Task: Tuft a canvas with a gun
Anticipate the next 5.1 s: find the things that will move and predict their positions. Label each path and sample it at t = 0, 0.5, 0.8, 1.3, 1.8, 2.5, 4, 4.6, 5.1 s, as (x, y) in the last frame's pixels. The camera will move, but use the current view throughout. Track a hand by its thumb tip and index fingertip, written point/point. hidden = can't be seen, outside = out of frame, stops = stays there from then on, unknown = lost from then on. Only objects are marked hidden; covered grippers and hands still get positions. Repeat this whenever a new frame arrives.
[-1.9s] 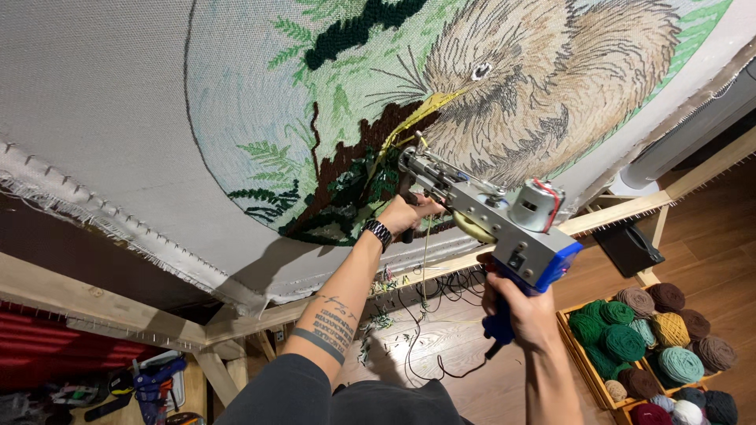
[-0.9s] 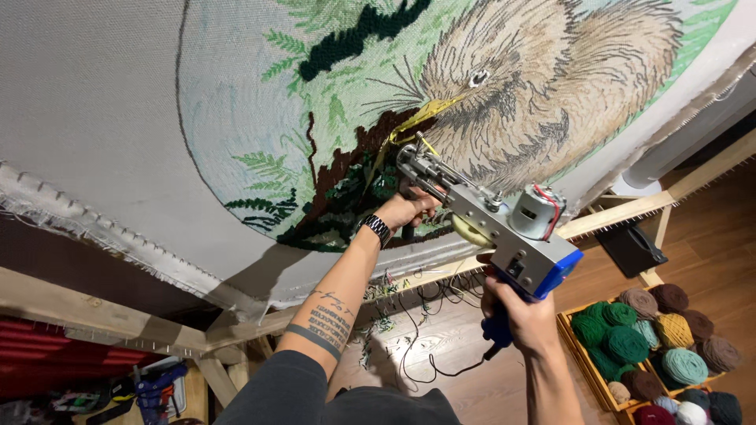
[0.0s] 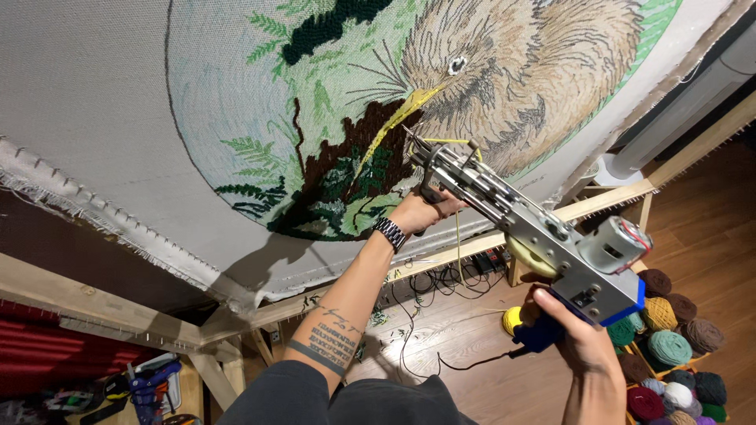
silver and blue tufting gun: (550, 246) (556, 244) (547, 243) (550, 242) (548, 244) (450, 213) (511, 235) (538, 242) (531, 248)
left hand: (463, 203)/(443, 203) (459, 244)/(458, 245) (458, 236)/(471, 234) (448, 242)/(466, 242) (455, 223)/(462, 230) (419, 237)/(420, 240) (433, 242)/(434, 244) (435, 274)/(414, 240) (452, 264)/(444, 239)
right hand: (539, 295)/(541, 284) (555, 294)/(565, 295) (549, 293)/(542, 289) (552, 298)/(562, 304) (555, 289)/(555, 293) (407, 208)/(407, 194) (569, 248)/(554, 251) (541, 274)/(533, 272) (544, 288)/(543, 277)

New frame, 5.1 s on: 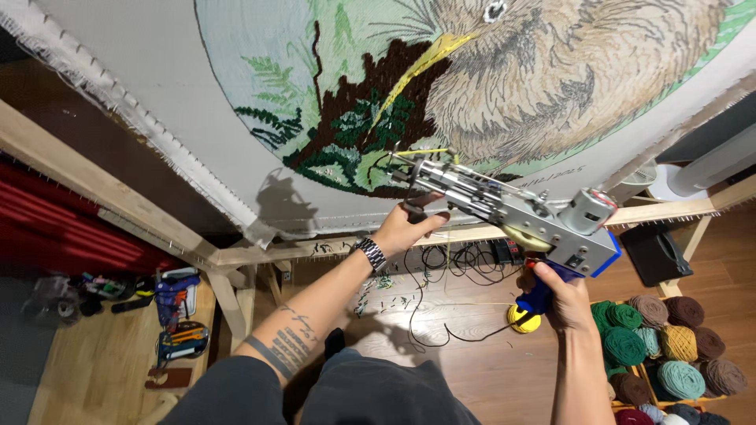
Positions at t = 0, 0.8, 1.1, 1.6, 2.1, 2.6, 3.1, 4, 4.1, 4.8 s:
silver and blue tufting gun: (529, 222) (497, 194) (490, 184) (493, 190) (489, 186) (462, 168) (465, 166) (476, 155) (485, 160) (531, 193)
left hand: (443, 222)/(443, 197) (427, 156)/(408, 169) (425, 148)/(412, 160) (425, 151)/(410, 166) (424, 149)/(411, 161) (412, 132)/(410, 146) (408, 125)/(403, 146) (417, 121)/(417, 133) (428, 135)/(433, 118) (468, 156)/(447, 175)
right hand: (533, 265)/(536, 255) (466, 239)/(467, 240) (458, 230)/(463, 230) (457, 233)/(462, 237) (454, 227)/(454, 220) (432, 212)/(435, 198) (428, 198)/(423, 196) (433, 189)/(430, 182) (441, 196)/(439, 186) (493, 242)/(501, 252)

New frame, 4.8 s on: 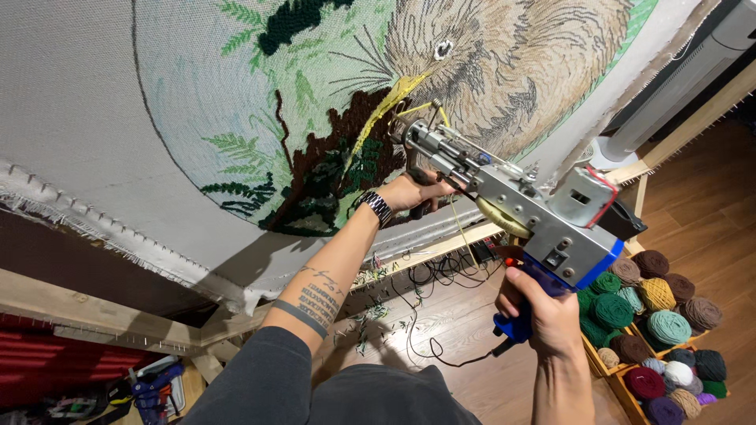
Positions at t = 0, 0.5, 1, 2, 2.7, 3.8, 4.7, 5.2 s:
silver and blue tufting gun: (526, 213) (492, 202) (485, 193) (474, 201) (481, 204) (460, 177) (513, 192) (551, 212)
left hand: (454, 188)/(435, 208) (433, 189)/(435, 194) (432, 182)/(426, 187) (423, 183)/(415, 184) (428, 192)/(428, 195) (407, 160)/(406, 160) (442, 176)/(449, 183) (466, 177)/(472, 187)
right hand: (509, 270)/(519, 278) (480, 258)/(469, 247) (470, 248)/(463, 236) (457, 254)/(455, 249) (470, 263)/(458, 248) (436, 227)/(433, 220) (499, 248)/(490, 235) (535, 265)/(549, 278)

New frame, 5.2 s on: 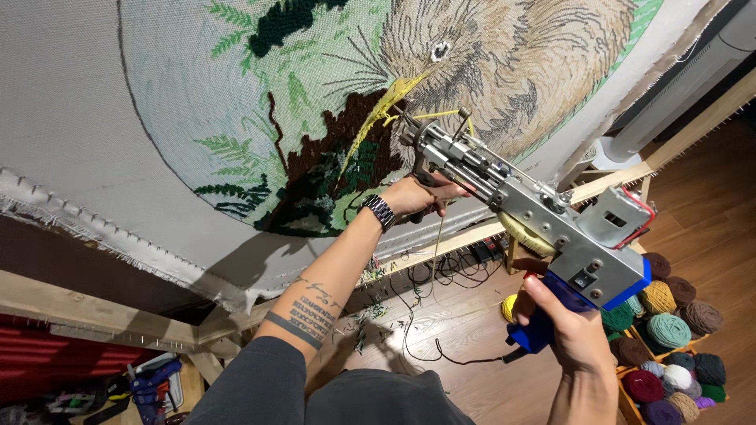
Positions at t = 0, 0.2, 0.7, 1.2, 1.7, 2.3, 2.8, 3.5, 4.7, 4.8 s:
silver and blue tufting gun: (547, 224) (555, 226) (570, 227) (579, 224) (586, 225) (582, 226) (578, 228) (543, 230) (527, 215) (519, 215)
left hand: (461, 185)/(468, 194) (466, 190)/(472, 197) (482, 194)/(484, 200) (487, 198)/(477, 206) (389, 113)/(394, 118) (374, 112)/(383, 124) (373, 115)/(374, 142) (405, 192)/(418, 184) (430, 213)/(439, 217) (419, 212)/(431, 213)
right hand: (529, 279)/(543, 293) (535, 279)/(552, 301) (554, 284)/(547, 289) (562, 284)/(574, 296) (571, 287)/(594, 299) (571, 290)/(590, 297) (569, 294)/(582, 294) (537, 290)/(551, 296) (533, 272)/(542, 268) (541, 267)/(520, 258)

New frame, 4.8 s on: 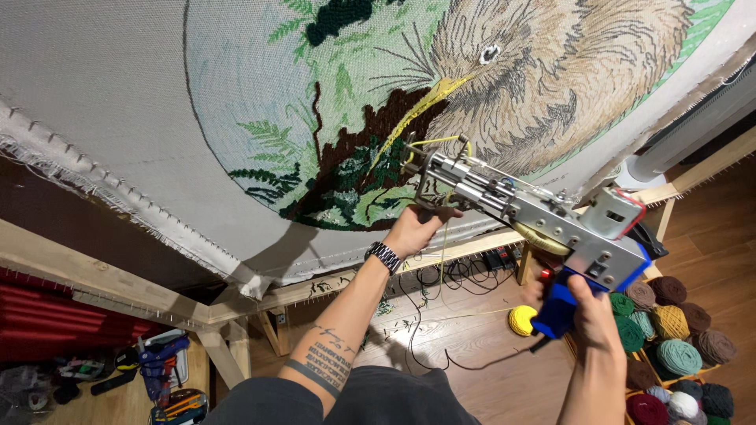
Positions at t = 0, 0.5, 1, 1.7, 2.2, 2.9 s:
silver and blue tufting gun: (553, 226) (488, 200) (503, 239) (508, 231) (527, 225) (534, 218)
left hand: (449, 214)/(460, 215) (410, 220)/(411, 222) (409, 235)/(415, 229) (417, 231)/(407, 245) (434, 228)/(434, 219) (440, 205)/(435, 216)
right hand: (574, 280)/(548, 269) (466, 175)/(492, 150) (399, 171)/(394, 172) (608, 172)/(627, 148) (540, 276)/(521, 265) (510, 275)/(501, 263)

